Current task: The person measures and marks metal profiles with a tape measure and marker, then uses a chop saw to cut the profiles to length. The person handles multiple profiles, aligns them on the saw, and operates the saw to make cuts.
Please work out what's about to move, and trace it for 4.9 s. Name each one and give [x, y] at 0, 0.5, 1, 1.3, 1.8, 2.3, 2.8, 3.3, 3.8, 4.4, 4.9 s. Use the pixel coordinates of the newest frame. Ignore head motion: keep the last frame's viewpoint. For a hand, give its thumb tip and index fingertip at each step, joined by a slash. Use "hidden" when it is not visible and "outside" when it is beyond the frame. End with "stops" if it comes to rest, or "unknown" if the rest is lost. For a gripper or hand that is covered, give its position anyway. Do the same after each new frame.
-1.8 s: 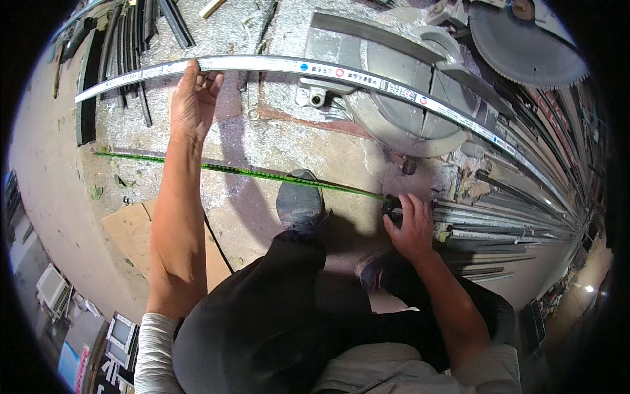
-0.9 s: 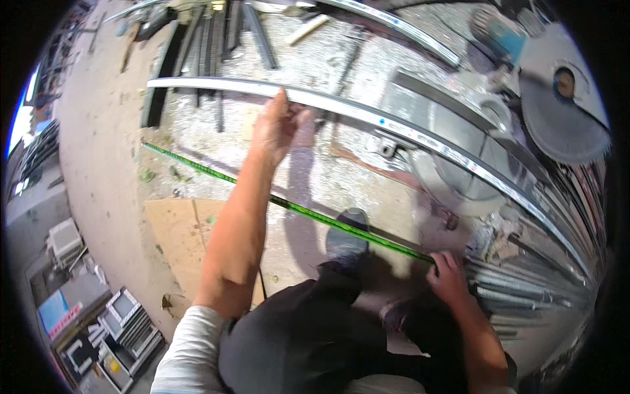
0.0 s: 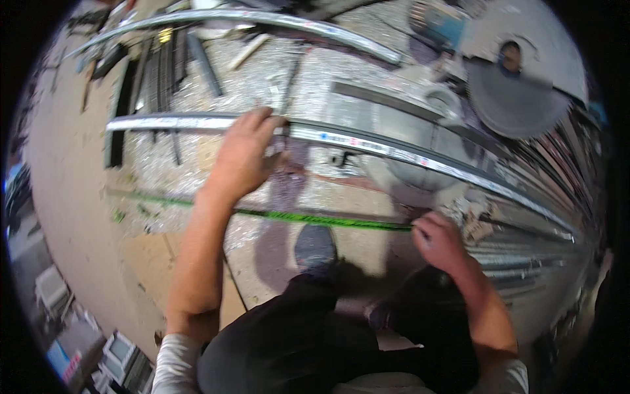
long metal profile with white printed film: [369, 144] [419, 160] [427, 162] [427, 154] [418, 152] [365, 138] [350, 135] [373, 147] [332, 147] [328, 143] [329, 143]
tape measure with green blade and black case: [290, 217] [276, 242] [268, 214] [270, 198] stops
left hand: [281, 152]/[280, 119] [257, 135]/[262, 113] [247, 126]/[249, 119] [247, 124]/[243, 116] [253, 133]/[251, 125] [282, 136]/[273, 118] [248, 135]/[239, 124] [329, 162]/[312, 143] [136, 133]/[128, 143] [135, 135]/[132, 137] [136, 134]/[132, 137]
right hand: [417, 231]/[417, 226] [380, 250]/[382, 246] [382, 250]/[386, 240] [441, 216]/[448, 204] [476, 182]/[480, 163] [478, 181]/[484, 163] [446, 171]/[449, 151] [452, 182]/[455, 164] stops

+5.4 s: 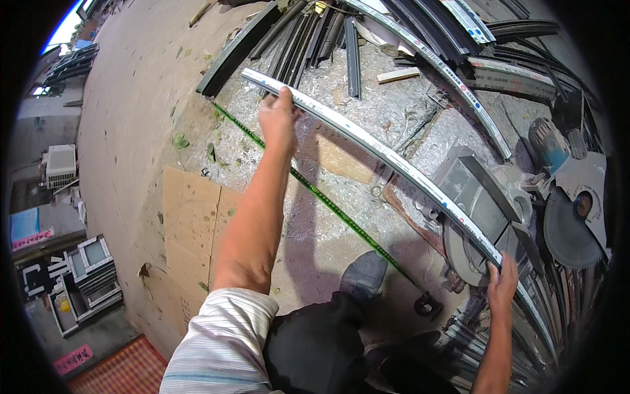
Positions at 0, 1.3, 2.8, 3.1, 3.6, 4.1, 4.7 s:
long metal profile with white printed film: [425, 186] [454, 198] [429, 183] stops
tape measure with green blade and black case: [325, 199] [337, 222] [372, 213] [374, 195] [404, 170] [406, 162] [403, 161]
left hand: [283, 87]/[287, 95] [335, 99]/[336, 100] [365, 196]/[380, 191] [365, 183]/[383, 173] [393, 168]/[405, 153] [399, 163]/[407, 146] [392, 161]/[404, 144]
right hand: [493, 265]/[502, 252] [407, 313]/[429, 298] [471, 305]/[473, 286] [479, 290]/[485, 276] [499, 270]/[502, 257] [502, 259]/[504, 248] [499, 256]/[501, 245]

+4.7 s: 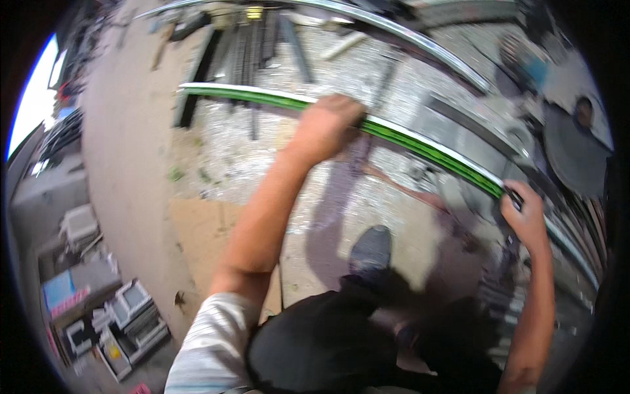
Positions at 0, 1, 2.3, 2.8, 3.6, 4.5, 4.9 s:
long metal profile with white printed film: [423, 140] [423, 140] [443, 151] [450, 153] [458, 162] [433, 150] [433, 150]
tape measure with green blade and black case: [379, 129] [403, 139] [399, 137] [401, 137] [404, 139] [237, 225] [119, 229]
left hand: [359, 133]/[363, 112] [343, 123]/[349, 107] [341, 123]/[347, 107] [341, 123]/[347, 107] [343, 127]/[350, 108] [278, 369]/[293, 362] outside
right hand: [509, 201]/[509, 188] [498, 195]/[503, 184] [490, 181]/[500, 174] [489, 182]/[499, 173] [490, 185]/[501, 180] [473, 328]/[491, 314] unknown

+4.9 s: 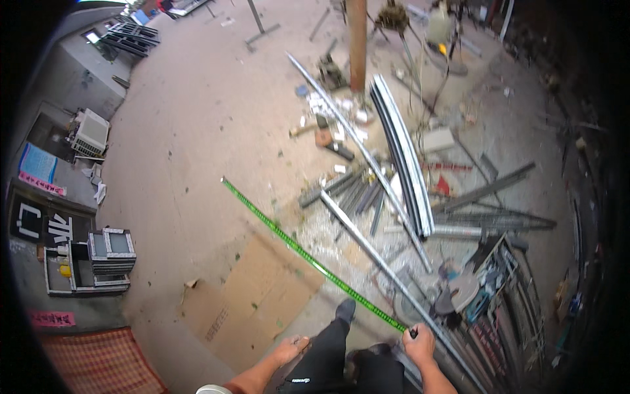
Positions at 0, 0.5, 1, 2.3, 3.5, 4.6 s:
tape measure with green blade and black case: [315, 263] [287, 196] [257, 104] [292, 1] outside outside
left hand: [309, 337]/[306, 343] [267, 277]/[270, 280] [208, 269]/[214, 274] [186, 103]/[188, 109] outside outside
right hand: [405, 333]/[414, 332] [399, 276]/[410, 277] [337, 154]/[348, 158] [295, 42]/[298, 46] [307, 1]/[307, 4] outside

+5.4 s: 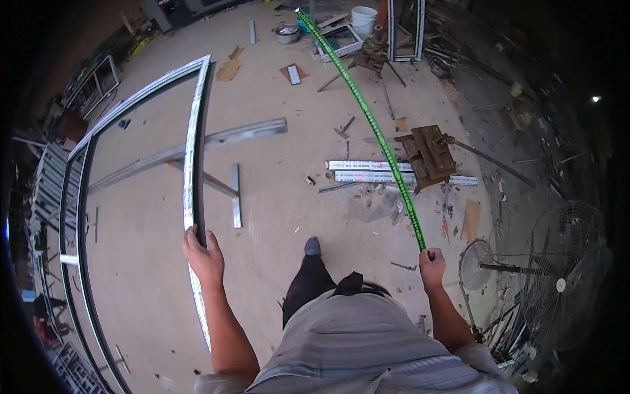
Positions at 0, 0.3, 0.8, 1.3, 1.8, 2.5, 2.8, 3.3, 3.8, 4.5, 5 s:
tape measure with green blade and black case: [378, 134] [368, 112] [330, 66] [276, 62] [218, 60] [152, 84] [133, 103] [109, 130] [90, 148] [71, 183] [70, 192]
left hand: [209, 238]/[195, 231] [199, 171]/[184, 169] [193, 166]/[179, 178] [197, 111]/[192, 123] [199, 80]/[199, 94] [175, 93]/[179, 104] [138, 111]/[139, 120] [107, 118]/[108, 125] [87, 141]/[91, 146] [70, 186]/[72, 184] [70, 200]/[70, 196]
right hand: [425, 254]/[427, 259] [422, 224]/[426, 229] [416, 127]/[421, 129] [371, 71]/[374, 70] [304, 35]/[307, 33] [209, 37]/[210, 35] [181, 52]/[182, 49] [142, 77]/[142, 74] [113, 98]/[112, 96] [84, 139]/[83, 138] [79, 150]/[78, 149]

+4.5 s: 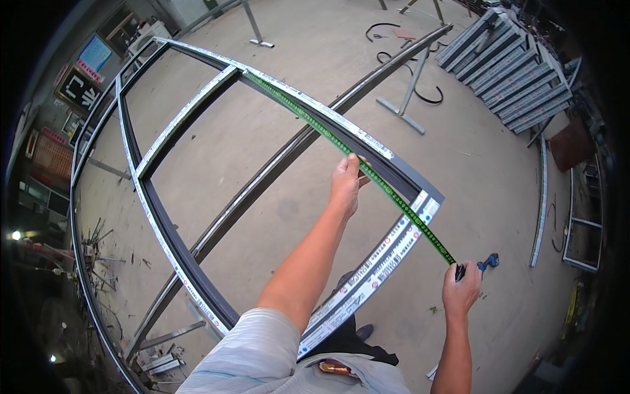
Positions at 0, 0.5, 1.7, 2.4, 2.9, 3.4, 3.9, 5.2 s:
tape measure with green blade and black case: [359, 164] [346, 140] [370, 156] [378, 161] [379, 159] [374, 155] [371, 151] [204, 312]
left hand: [354, 152]/[363, 160] [335, 128]/[345, 133] [307, 112]/[315, 112] [304, 110]/[313, 109] [307, 109]/[314, 109] [310, 110]/[315, 112] [312, 110]/[316, 116] outside
right hand: [455, 268]/[464, 265] [452, 230]/[460, 226] [446, 227]/[454, 225] [447, 223]/[455, 221] [448, 222]/[456, 220] [448, 223]/[456, 221] [447, 222]/[456, 221] [380, 339]/[387, 332]

